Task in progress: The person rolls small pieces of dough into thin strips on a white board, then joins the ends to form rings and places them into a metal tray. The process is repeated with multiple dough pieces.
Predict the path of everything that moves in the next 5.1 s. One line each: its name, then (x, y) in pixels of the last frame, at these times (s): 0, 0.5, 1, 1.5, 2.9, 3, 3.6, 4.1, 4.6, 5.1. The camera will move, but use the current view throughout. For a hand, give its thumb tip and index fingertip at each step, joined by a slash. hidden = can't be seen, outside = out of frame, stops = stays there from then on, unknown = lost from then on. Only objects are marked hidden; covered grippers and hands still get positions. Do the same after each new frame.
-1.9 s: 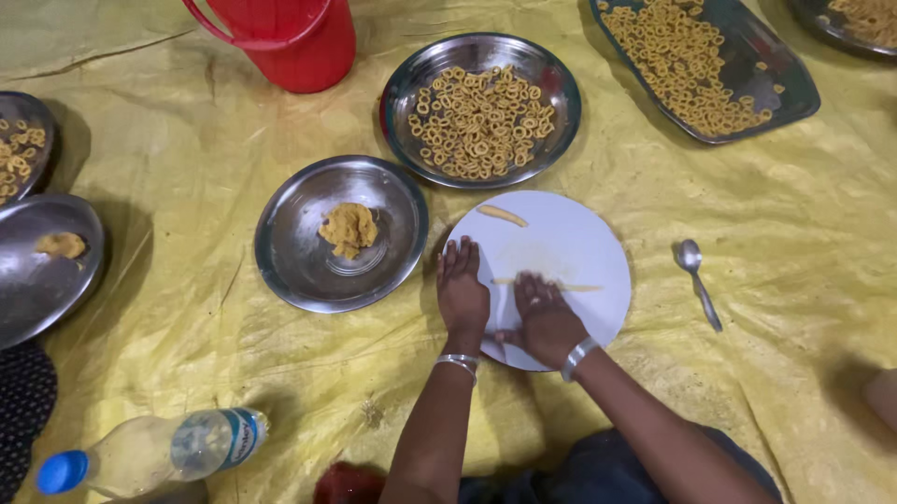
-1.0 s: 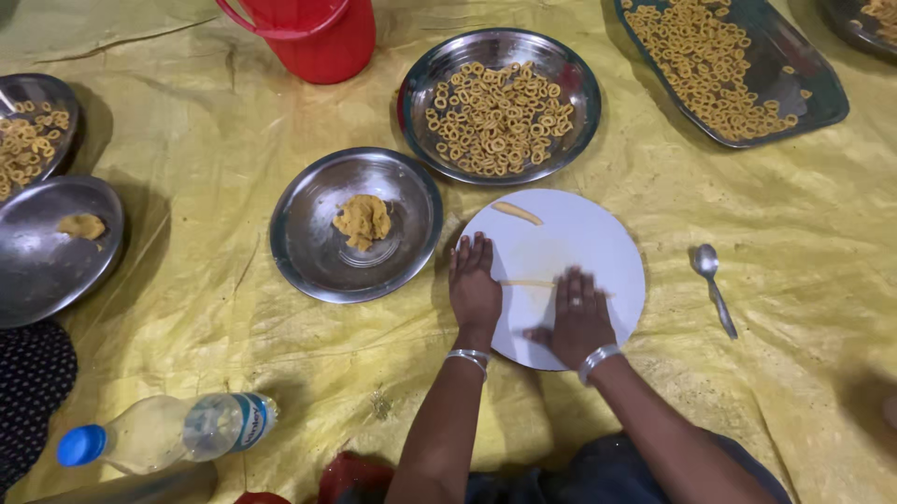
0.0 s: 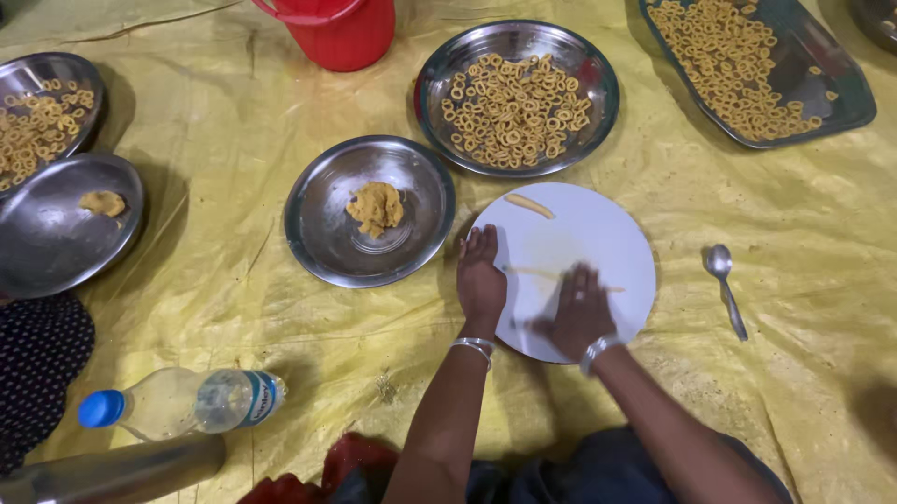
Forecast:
long thin dough strip: (563, 277) (564, 271) (562, 272) (561, 275) (555, 259) (553, 262) (554, 266) (551, 264) (547, 271) (547, 271)
left hand: (483, 263)/(492, 227) (482, 263)/(486, 226) (482, 264)/(487, 227) (482, 263)/(486, 227) (481, 259)/(486, 223) (478, 261)/(485, 224) (484, 255)/(489, 235) (485, 256)/(488, 227) (516, 285)/(512, 254) (515, 291)/(505, 258)
right hand: (533, 322)/(572, 273) (552, 322)/(594, 272) (537, 323)/(578, 273) (550, 331)/(591, 283) (539, 295)/(583, 251) (537, 301)/(582, 255) (528, 315)/(567, 262) (518, 319)/(557, 260) (518, 329)/(540, 270) (519, 327)/(535, 272)

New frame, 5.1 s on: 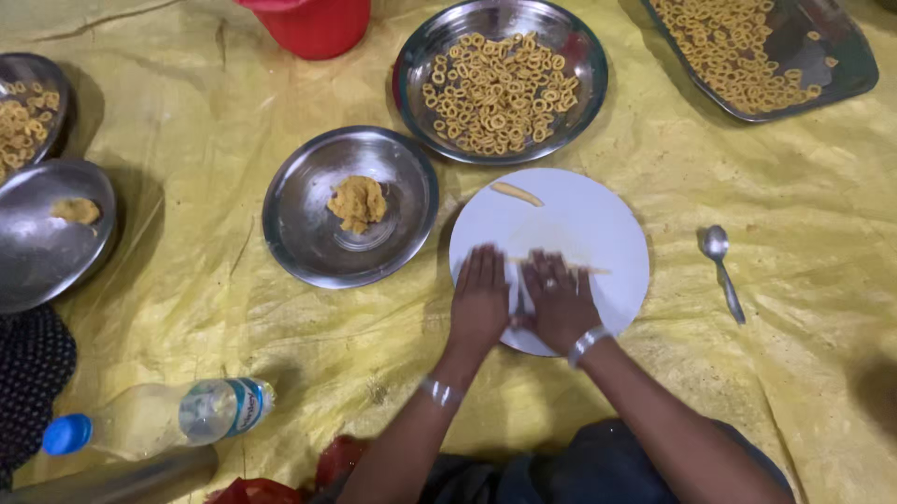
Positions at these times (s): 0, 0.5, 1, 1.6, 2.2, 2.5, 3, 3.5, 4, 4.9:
long thin dough strip: (541, 263) (536, 272) (541, 262) (548, 256) (552, 244) (547, 248) (546, 261) (546, 254) (552, 249) (544, 257)
left hand: (508, 285)/(497, 251) (491, 293)/(480, 262) (520, 287)/(487, 245) (531, 271)/(506, 234) (535, 270)/(509, 223) (549, 288)/(541, 243) (568, 323)/(535, 276) (569, 293)/(544, 251) (597, 268)/(569, 223) (516, 272)/(508, 223)
right hand: (514, 322)/(529, 265) (548, 282)/(586, 238) (544, 282)/(582, 241) (539, 286)/(575, 245) (539, 286)/(578, 244) (552, 271)/(592, 228) (557, 264)/(597, 225) (582, 248)/(620, 222) (625, 223)/(670, 203) (544, 256)/(584, 204)

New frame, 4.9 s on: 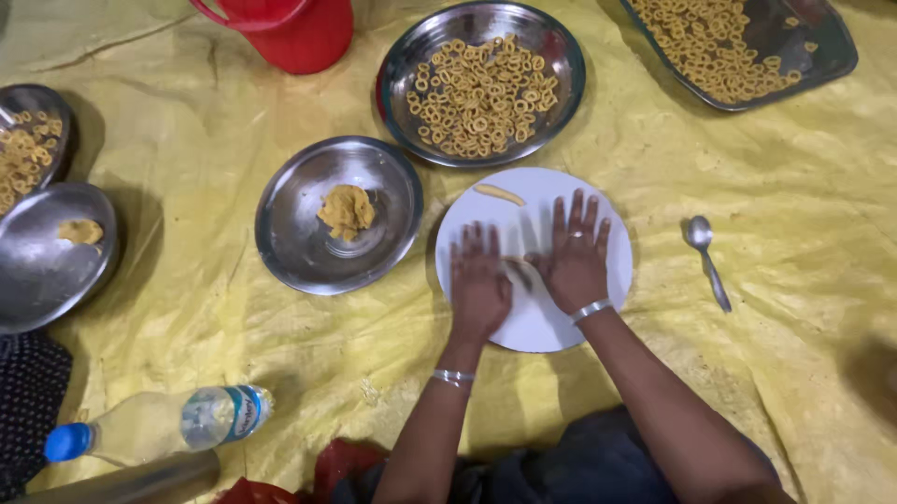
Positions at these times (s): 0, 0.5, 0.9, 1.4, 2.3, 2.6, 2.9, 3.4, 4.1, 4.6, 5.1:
long thin dough strip: (530, 259) (525, 258) (526, 239) (520, 253) (539, 256) (534, 268) (524, 255) (529, 274) (533, 256) (528, 271) (532, 284)
left hand: (503, 275)/(491, 228) (492, 257)/(472, 222) (493, 257)/(473, 224) (494, 255)/(472, 224) (604, 266)/(594, 208) (594, 290)/(581, 229) (589, 259)/(570, 202) (533, 252)/(493, 204) (541, 224)/(495, 184) (513, 247)/(476, 201) (517, 283)/(486, 237)
right hand: (531, 258)/(566, 205) (529, 254)/(568, 207) (541, 200)/(573, 157) (533, 258)/(550, 201) (700, 199)/(697, 176) (698, 190)/(692, 187) (757, 207)/(708, 185) (745, 206)/(706, 183) (699, 188)/(690, 189) (682, 195)/(678, 189) (676, 195)/(675, 187)

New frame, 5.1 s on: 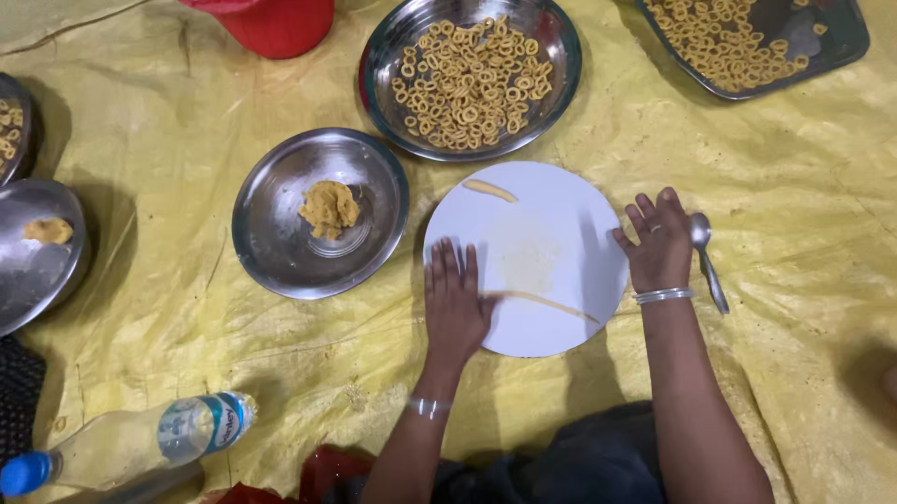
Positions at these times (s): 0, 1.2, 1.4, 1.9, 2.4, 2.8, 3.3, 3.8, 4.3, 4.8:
long thin dough strip: (516, 294) (519, 297) (527, 281) (519, 296) (515, 274) (524, 286) (513, 304) (512, 273) (508, 253) (513, 265)
left hand: (500, 293)/(467, 245) (552, 280)/(523, 222) (559, 253)/(532, 194) (604, 318)/(588, 252) (597, 276)/(571, 213) (639, 282)/(627, 217) (621, 314)/(615, 252) (599, 281)/(575, 219) (585, 231)/(555, 174) (559, 275)/(531, 218)
right hand: (665, 202)/(665, 192) (685, 197)/(669, 187) (678, 198)/(665, 187) (691, 198)/(672, 189) (708, 200)/(675, 187) (721, 211)/(677, 206) (738, 216)/(694, 205) (732, 219)/(684, 209) (732, 214)/(685, 200) (719, 213)/(677, 203)

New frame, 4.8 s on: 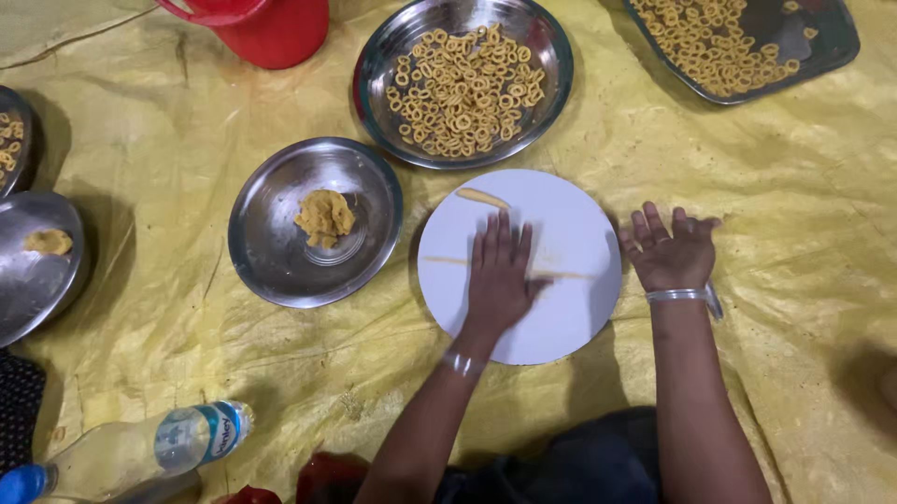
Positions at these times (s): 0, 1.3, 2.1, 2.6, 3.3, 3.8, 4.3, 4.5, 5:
long thin dough strip: (507, 269) (490, 237) (501, 224) (503, 234) (495, 242) (496, 243) (487, 244) stops
small dough ring: hidden hidden hidden hidden (521, 260) (520, 265) (519, 280) (515, 283) (505, 296)
left hand: (554, 278)/(525, 222) (515, 239)/(516, 231) (514, 236)/(510, 222) (518, 250)/(518, 235) (520, 249)/(523, 247) (519, 259)/(488, 221) (512, 272)/(487, 225) (510, 273)/(486, 225) (501, 285)/(501, 265)
right hand: (715, 215)/(674, 205) (564, 265)/(567, 249) (559, 251)/(558, 248) (542, 245)/(541, 237) (530, 260)/(528, 248) (522, 264)/(525, 252) (526, 272)/(514, 259) (525, 275)/(517, 265) (535, 277)/(532, 267)

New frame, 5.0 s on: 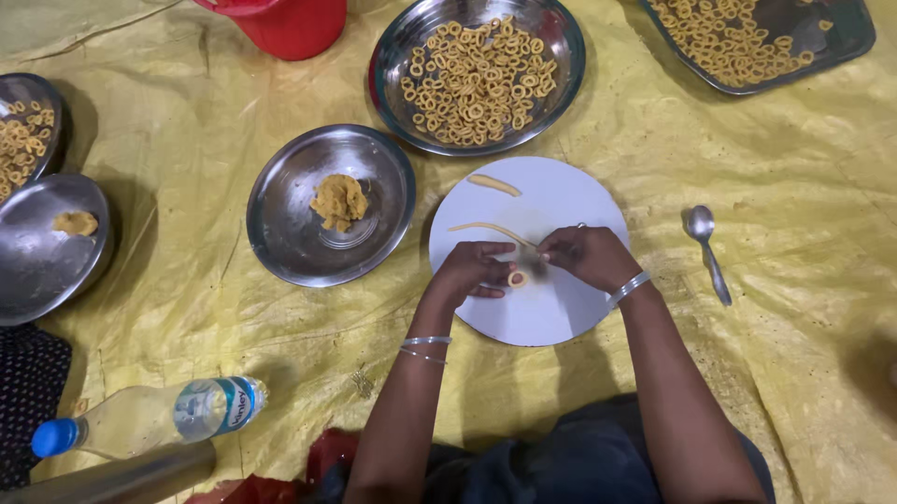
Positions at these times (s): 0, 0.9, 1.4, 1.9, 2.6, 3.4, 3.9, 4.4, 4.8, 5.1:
long thin dough strip: (499, 230) (519, 236) (502, 238) (503, 240) (501, 244) (525, 271) (525, 268) (531, 247) (527, 256) (512, 264)
small dough ring: hidden hidden hidden (525, 263) (526, 271) (510, 300) hidden hidden hidden hidden
left hand: (512, 267)/(512, 249) (516, 225)/(521, 221) (513, 245)/(518, 244) (517, 251)/(520, 258) (523, 260)/(523, 269) (509, 291)/(507, 298) (490, 175)/(486, 178) (503, 240)/(503, 248) (521, 258)/(530, 254) (509, 261)/(512, 260)
right hand: (546, 260)/(543, 250) (544, 243)/(546, 234) (539, 240)/(533, 235) (528, 261)/(526, 249) (529, 264)/(525, 250) (534, 276)/(529, 270) (539, 274)/(539, 265) (544, 256)/(538, 241) (540, 262)/(534, 253) (538, 266)/(531, 256)

